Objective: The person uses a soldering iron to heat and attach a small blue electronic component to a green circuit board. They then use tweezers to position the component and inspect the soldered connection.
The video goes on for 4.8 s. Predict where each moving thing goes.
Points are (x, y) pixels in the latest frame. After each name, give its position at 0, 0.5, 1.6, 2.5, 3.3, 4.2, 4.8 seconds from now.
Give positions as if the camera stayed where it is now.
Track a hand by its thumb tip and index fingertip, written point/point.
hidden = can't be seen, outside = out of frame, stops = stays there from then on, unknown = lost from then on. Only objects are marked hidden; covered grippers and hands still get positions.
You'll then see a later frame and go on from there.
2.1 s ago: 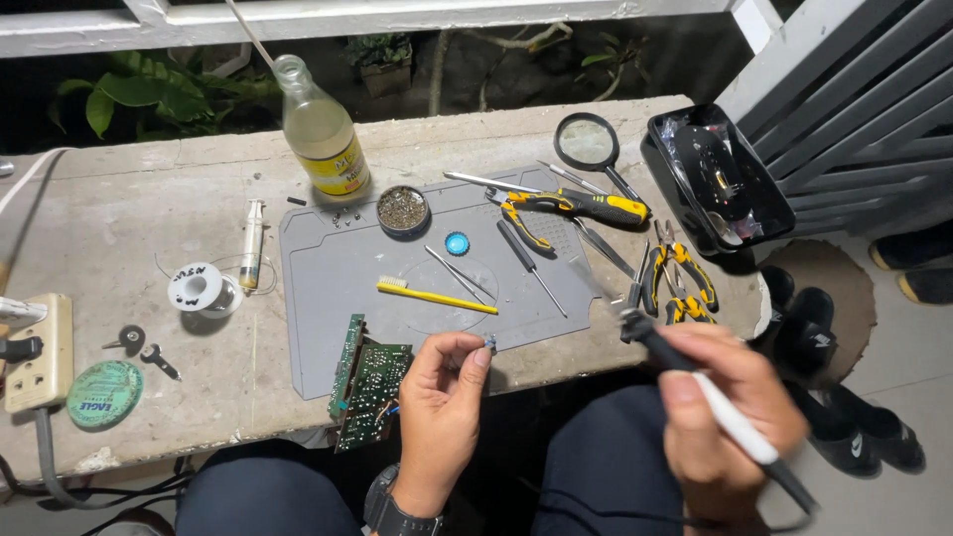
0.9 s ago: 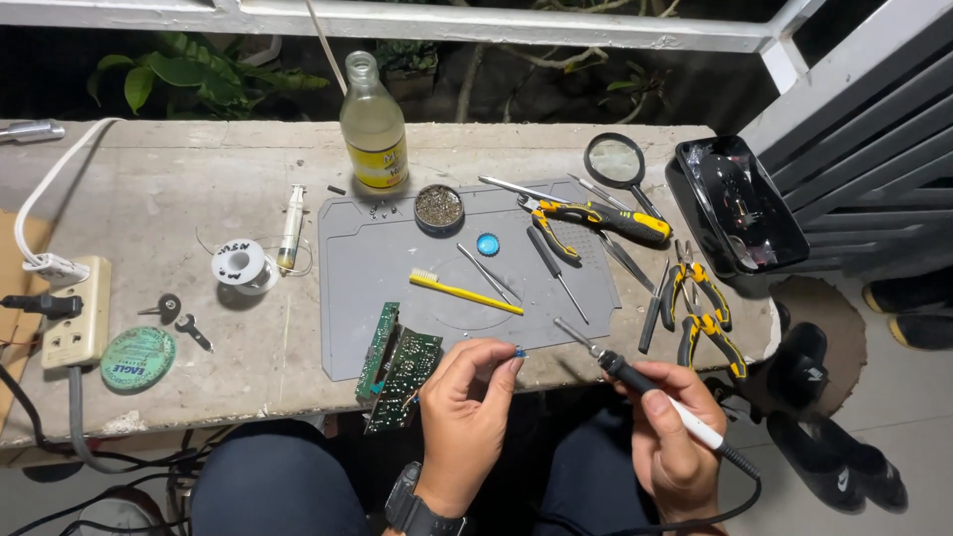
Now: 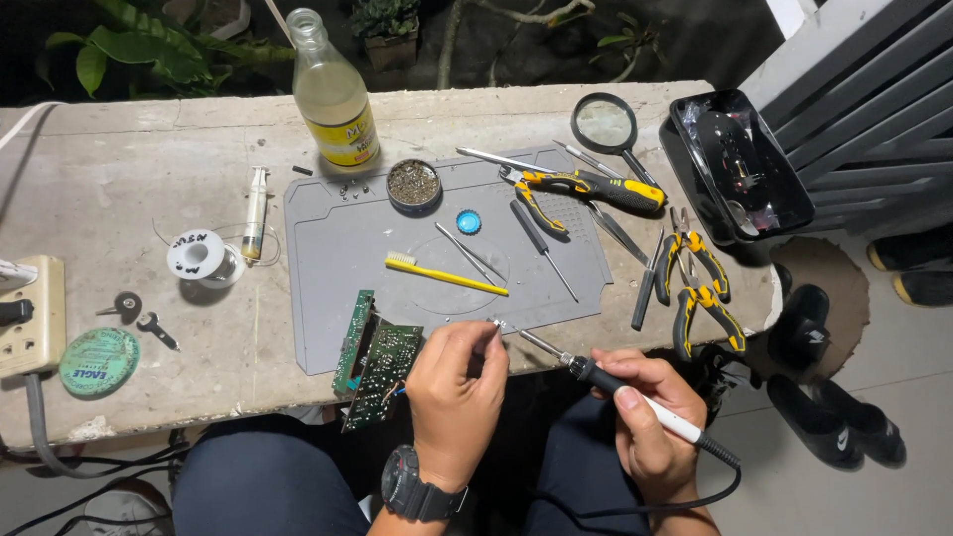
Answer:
black and white soldering iron: (618, 389) (614, 389) (641, 387) (614, 289) (491, 181) (614, 375) (609, 378)
right hand: (622, 393)/(610, 371) (619, 393)/(605, 371) (637, 386)/(631, 368) (602, 281)/(599, 263) (465, 179)/(465, 175) (622, 382)/(605, 356) (616, 387)/(601, 357)

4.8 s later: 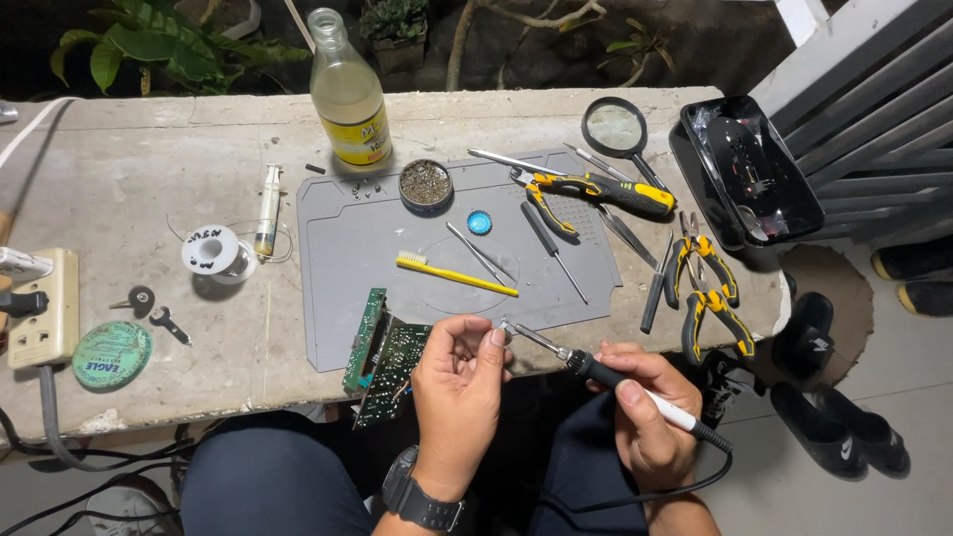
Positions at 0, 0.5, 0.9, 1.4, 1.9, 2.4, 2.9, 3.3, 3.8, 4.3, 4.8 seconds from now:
black and white soldering iron: (618, 383) (654, 377) (636, 378) (651, 297) (652, 356) (652, 390) (638, 393) (634, 391) (642, 392) (635, 392) (644, 393)
left hand: (500, 335)/(492, 329) (500, 335)/(487, 325) (503, 341)/(499, 332) (502, 348)/(505, 342) (505, 343)/(508, 335) (507, 336)/(509, 330) (507, 339)/(514, 331) (511, 339)/(517, 333) (509, 338)/(512, 333) stops
right hand: (625, 391)/(609, 362) (650, 384)/(644, 351) (636, 386)/(627, 354) (620, 269)/(615, 260) (639, 359)/(640, 332) (648, 385)/(635, 371) (631, 388)/(620, 372) (629, 387)/(618, 370) (635, 383)/(624, 371) (629, 386)/(618, 373) (641, 387)/(627, 373)

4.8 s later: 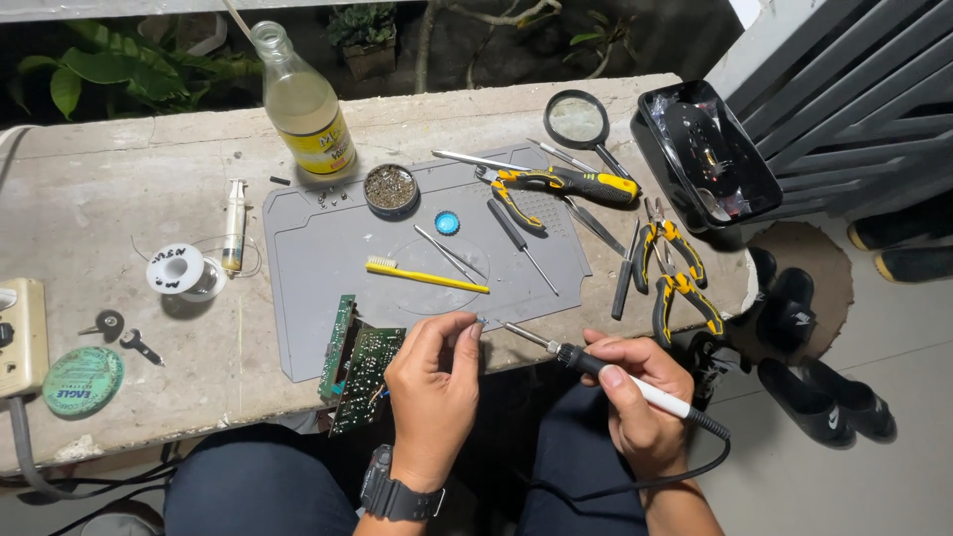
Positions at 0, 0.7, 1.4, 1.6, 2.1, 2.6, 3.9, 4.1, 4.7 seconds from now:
black and white soldering iron: (612, 374) (603, 374) (722, 386) (629, 352) (614, 375) (605, 378) (748, 391) (629, 330) (534, 250)
right hand: (608, 369)/(595, 356) (597, 372)/(587, 354) (713, 388)/(741, 354) (613, 342)/(618, 325) (610, 374)/(601, 357) (604, 379)/(591, 361) (718, 378)/(735, 344) (611, 314)/(612, 301) (510, 255)/(511, 228)

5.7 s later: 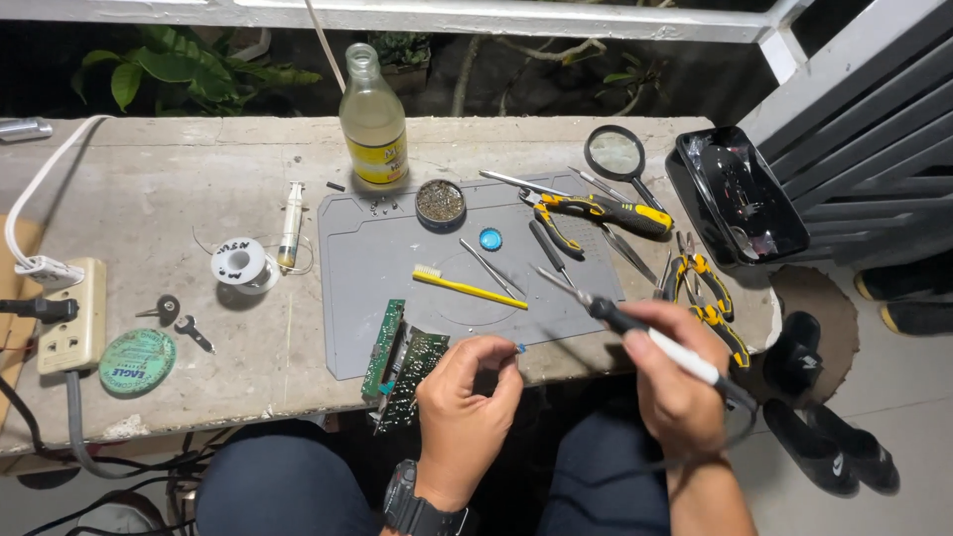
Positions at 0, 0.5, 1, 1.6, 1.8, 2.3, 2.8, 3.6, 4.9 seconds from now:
black and white soldering iron: (643, 331) (628, 420) (622, 423) (622, 421) (623, 421) (643, 411) (630, 347) (670, 411) (267, 418)
small blue electronic component: (520, 347) (516, 342) (517, 342) (518, 344) (517, 344) (518, 343) (511, 343) (532, 361) outside
left hand: (504, 360)/(514, 353) (507, 356)/(518, 354) (509, 356)/(519, 356) (511, 356)/(522, 359) (511, 357)/(522, 359) (507, 357)/(514, 354) (501, 356)/(501, 351) (520, 366)/(509, 350) outside
right hand: (630, 338)/(626, 307) (617, 421)/(615, 401) (612, 424)/(609, 403) (612, 423)/(609, 402) (610, 423)/(607, 402) (630, 409)/(629, 388) (619, 338)/(624, 324) (650, 411)/(659, 381) (227, 469)/(185, 440)

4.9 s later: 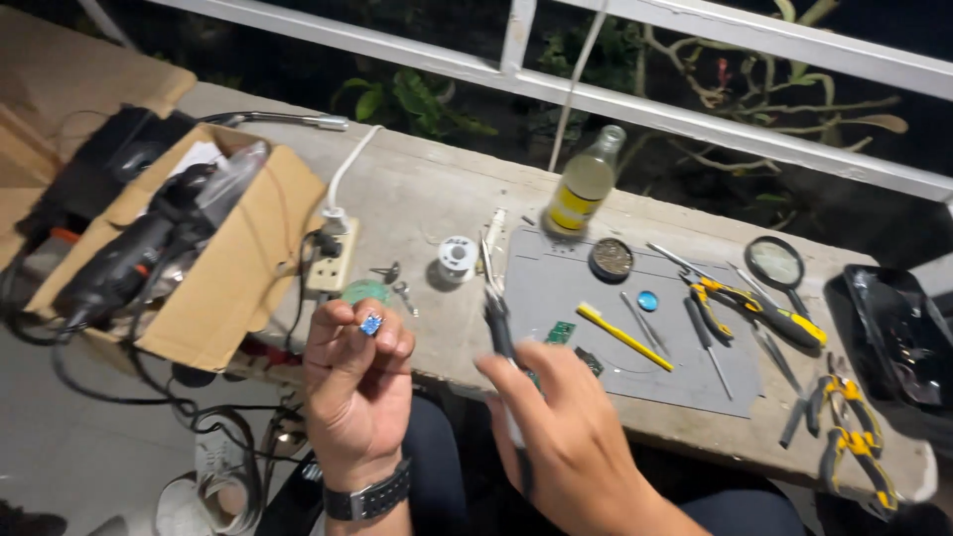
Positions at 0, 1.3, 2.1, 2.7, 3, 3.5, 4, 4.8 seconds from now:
black and white soldering iron: (508, 372) (420, 240) stops
small blue electronic component: (371, 323) (493, 377) (674, 486) (657, 486) (654, 487) (660, 488) (647, 480) (656, 527)
small silver tweezers: (643, 320) (643, 320) (643, 320) (643, 320) (643, 320) (643, 320) (643, 320) (700, 318)
left hand: (362, 336)/(348, 321) (484, 371)/(480, 355) (659, 491)/(663, 468) (651, 492)/(650, 480) (650, 486)/(649, 482) (655, 485)/(657, 476) (640, 481)/(642, 472) (646, 519)/(655, 513)
right hand: (498, 392)/(487, 359) (523, 409)/(512, 367) (689, 501)/(698, 486) (663, 502)/(671, 482) (658, 500)/(666, 475) (659, 496)/(690, 465) (715, 455)/(722, 423) (703, 338)/(702, 306)

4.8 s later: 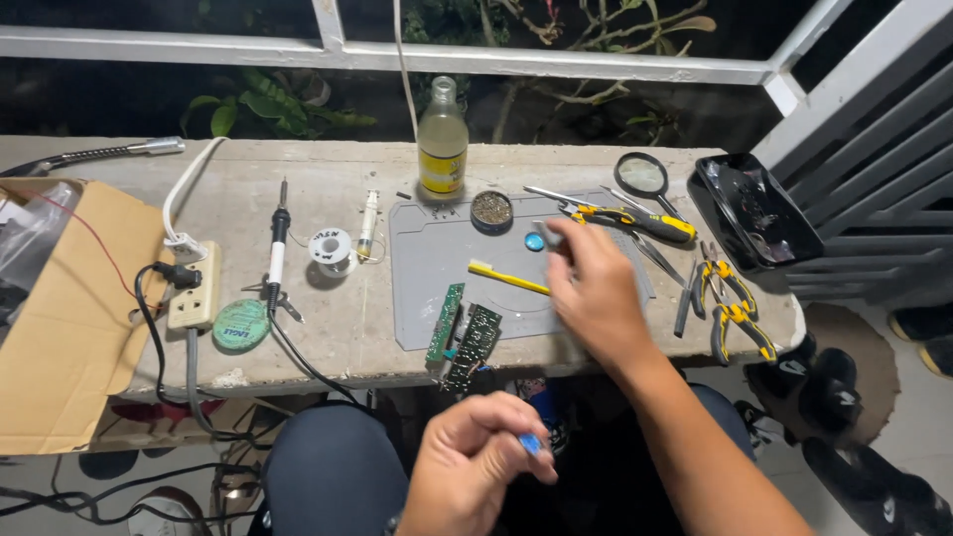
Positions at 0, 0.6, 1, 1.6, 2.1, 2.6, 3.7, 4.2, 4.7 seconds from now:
small blue electronic component: (530, 444) (562, 473) (529, 414) (537, 423) (539, 424) (537, 421) (530, 415) stops
small silver tweezers: (548, 238) (640, 469) (574, 412) (566, 429) (569, 428) (565, 428) (559, 434) (556, 432) (576, 410)
left hand: (517, 441)/(530, 432) (547, 482)/(553, 462) (524, 416)/(517, 390) (537, 428)/(527, 404) (539, 431)/(528, 405) (536, 424)/(530, 407) (524, 419)/(522, 403) (524, 418)/(525, 406) (536, 422)/(524, 402)
right hand: (555, 256)/(546, 227) (669, 426)/(642, 452) (587, 422)/(577, 404) (565, 432)/(561, 415) (572, 431)/(564, 415) (569, 425)/(559, 415) (560, 435)/(555, 421) (557, 435)/(554, 425) (582, 421)/(578, 399)

